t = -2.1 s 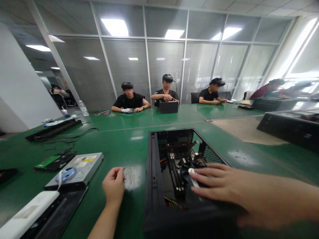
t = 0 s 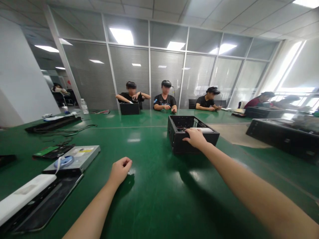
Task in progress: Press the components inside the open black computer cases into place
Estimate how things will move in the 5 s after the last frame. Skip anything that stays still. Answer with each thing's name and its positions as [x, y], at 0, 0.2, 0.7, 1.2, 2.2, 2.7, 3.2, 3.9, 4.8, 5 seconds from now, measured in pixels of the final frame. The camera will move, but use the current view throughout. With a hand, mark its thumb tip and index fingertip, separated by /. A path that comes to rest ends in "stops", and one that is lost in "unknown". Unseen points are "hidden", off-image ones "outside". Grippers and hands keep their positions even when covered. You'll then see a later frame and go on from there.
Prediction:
open black computer case with turquoise fan: [192, 133] [193, 143] [207, 197] [206, 196] [162, 145] [142, 121] [145, 112] stops
left hand: [132, 162]/[131, 166] [131, 161]/[130, 164] [134, 163]/[133, 167] [136, 163]/[135, 166] [122, 158]/[123, 161] [119, 157]/[119, 160] [124, 158]/[124, 162] [136, 163]/[135, 166] [137, 163]/[135, 166] [134, 162]/[133, 165]
right hand: [184, 138]/[186, 132] [183, 153]/[186, 147] [183, 154]/[178, 148] [180, 152]/[176, 150] unknown

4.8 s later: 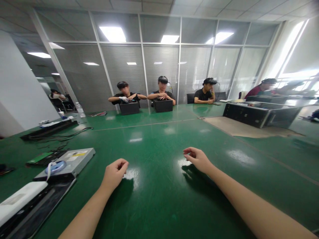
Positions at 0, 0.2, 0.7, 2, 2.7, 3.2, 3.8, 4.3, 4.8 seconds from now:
open black computer case with dark fan and red card: [163, 106] [163, 106] [163, 106] [207, 190] [207, 191] [207, 191] [156, 159] [121, 111] [121, 111]
left hand: [128, 164]/[127, 167] [126, 163]/[125, 166] [126, 163]/[125, 163] [128, 163]/[128, 162] [132, 165]/[131, 168] [131, 165]/[130, 169] [104, 160]/[106, 162] [113, 160]/[114, 164] [118, 160]/[118, 164]
right hand: [185, 156]/[184, 153] [185, 156]/[183, 153] [185, 157]/[183, 152] [181, 152]/[182, 142] [184, 144]/[183, 142] [180, 151]/[177, 143] [183, 171]/[161, 149] [148, 157]/[148, 148] [175, 164]/[172, 155]

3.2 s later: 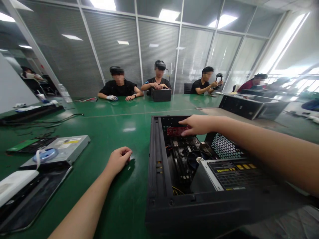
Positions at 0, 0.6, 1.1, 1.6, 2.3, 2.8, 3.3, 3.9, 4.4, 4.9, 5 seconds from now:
open black computer case with dark fan and red card: [209, 174] [167, 143] [161, 93] stops
open black computer case with turquoise fan: [161, 95] [161, 95] [161, 95] [161, 95] [192, 116] [193, 128] [200, 175] [199, 178] [199, 178] [172, 164] [157, 145]
left hand: [133, 151]/[132, 155] [103, 146]/[105, 148] [112, 146]/[114, 150] [118, 147]/[118, 150] [129, 150]/[128, 153] [126, 149]/[126, 153] [127, 150]/[126, 154] [129, 151]/[129, 155] [128, 151]/[128, 154] [101, 148]/[102, 149] [98, 148]/[99, 149]
right hand: [187, 137]/[182, 130] [191, 155]/[169, 134] [150, 144]/[149, 134] [179, 150]/[175, 142] [190, 119]/[193, 109] [182, 146]/[186, 135] [176, 143]/[171, 136] [174, 140]/[171, 137] [177, 147]/[173, 137] [200, 176]/[185, 152] [181, 155]/[163, 133]

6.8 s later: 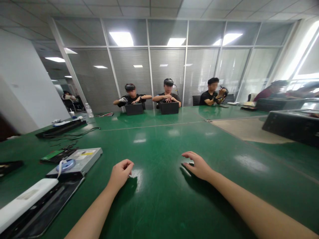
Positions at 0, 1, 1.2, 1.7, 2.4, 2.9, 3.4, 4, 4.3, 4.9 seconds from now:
open black computer case with dark fan and red card: [169, 108] [169, 108] [206, 134] [201, 151] [195, 201] [195, 201] [195, 201] [195, 201] [166, 165] [127, 117]
left hand: [134, 165]/[132, 168] [134, 164]/[133, 167] [135, 164]/[134, 168] [131, 162]/[131, 165] [131, 164]/[131, 167] [136, 167]/[136, 170] [135, 167]/[134, 172] [133, 167]/[132, 172] [125, 161]/[126, 164] [118, 161]/[120, 165]
right hand: [186, 164]/[182, 157] [187, 161]/[183, 150] [191, 143]/[195, 128] [188, 166]/[190, 153] [174, 163]/[169, 154] [166, 151]/[167, 150] unknown

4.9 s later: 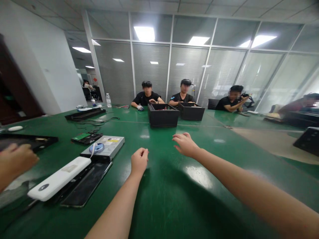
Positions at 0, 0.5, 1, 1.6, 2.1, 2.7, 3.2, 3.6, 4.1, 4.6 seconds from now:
open black computer case with turquoise fan: [191, 112] [221, 129] [231, 142] [262, 214] [259, 214] [259, 214] [191, 146] [168, 122] [168, 112] [168, 112]
left hand: [148, 150]/[149, 155] [156, 153]/[155, 159] [156, 152]/[155, 158] [159, 153]/[157, 156] [162, 154]/[160, 158] [162, 154]/[159, 158] [154, 151]/[154, 155] [145, 149]/[145, 153] [151, 150]/[151, 155] [166, 156]/[163, 161]
right hand: [177, 146]/[174, 140] [220, 134]/[222, 124] [226, 148]/[227, 142] [233, 168]/[215, 157] [222, 162]/[212, 156] [223, 160]/[219, 155] unknown

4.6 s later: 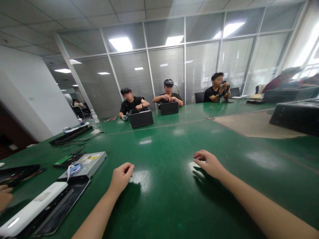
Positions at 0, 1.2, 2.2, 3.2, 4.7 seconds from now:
open black computer case with dark fan and red card: [169, 108] [169, 108] [197, 125] [176, 206] hidden
left hand: [134, 166]/[133, 171] [134, 169]/[134, 174] [134, 169]/[134, 174] [131, 167]/[132, 172] [114, 162]/[116, 164]
right hand: [195, 161]/[194, 159] [198, 156]/[198, 155] [194, 130]/[194, 122] [163, 180]/[160, 164] unknown

